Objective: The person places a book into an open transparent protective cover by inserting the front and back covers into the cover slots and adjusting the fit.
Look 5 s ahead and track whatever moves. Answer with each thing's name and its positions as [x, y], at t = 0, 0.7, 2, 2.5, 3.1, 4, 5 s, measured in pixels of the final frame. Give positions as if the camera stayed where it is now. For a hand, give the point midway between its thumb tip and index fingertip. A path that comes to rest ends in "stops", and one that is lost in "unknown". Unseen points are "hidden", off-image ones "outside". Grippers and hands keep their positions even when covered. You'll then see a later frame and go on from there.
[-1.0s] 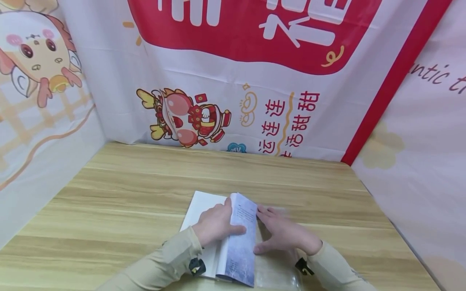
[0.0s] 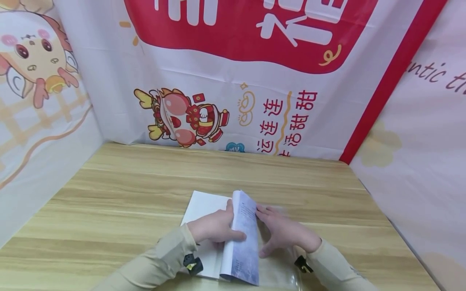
left hand: [233, 217] [239, 218] [236, 236] [237, 235] [238, 227] stops

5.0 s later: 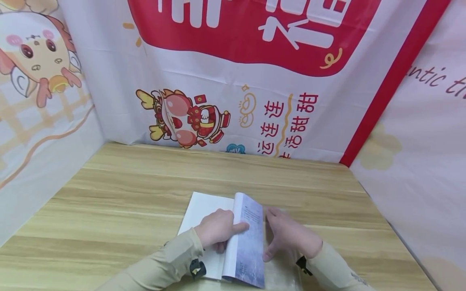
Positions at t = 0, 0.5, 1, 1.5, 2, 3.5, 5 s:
left hand: [238, 230] [238, 230] [238, 230] [239, 231] [238, 234] [237, 240] [239, 243]

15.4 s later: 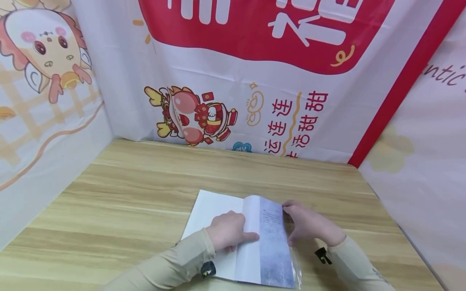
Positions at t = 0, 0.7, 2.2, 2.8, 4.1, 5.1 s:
transparent plastic book cover: [293, 257] [292, 256] [289, 253] [283, 246] [277, 243] [274, 240]
right hand: [282, 226] [281, 227] [276, 223] [281, 210] [278, 203] [275, 213]

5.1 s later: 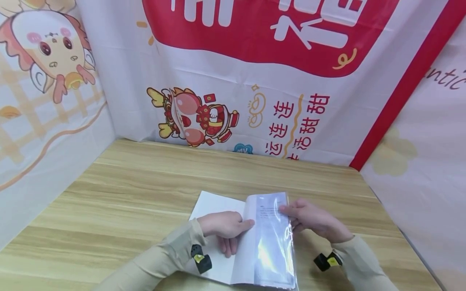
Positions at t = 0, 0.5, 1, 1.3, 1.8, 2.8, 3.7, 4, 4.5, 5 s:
paperback book with blue cover: [240, 238] [239, 238] [239, 239] [240, 239] [241, 237] [246, 237] [238, 236] [232, 238] [229, 240] [223, 242]
transparent plastic book cover: [275, 242] [273, 242] [274, 242] [273, 241] [273, 239] [275, 235] [263, 232] [254, 233] [250, 234] [242, 238]
left hand: [243, 232] [243, 231] [243, 232] [243, 232] [244, 231] [259, 212] [254, 209] [258, 212] [255, 217] [242, 224]
right hand: [275, 215] [274, 215] [284, 218] [285, 217] [284, 214] [287, 207] [276, 199] [269, 197] [266, 196] [256, 195]

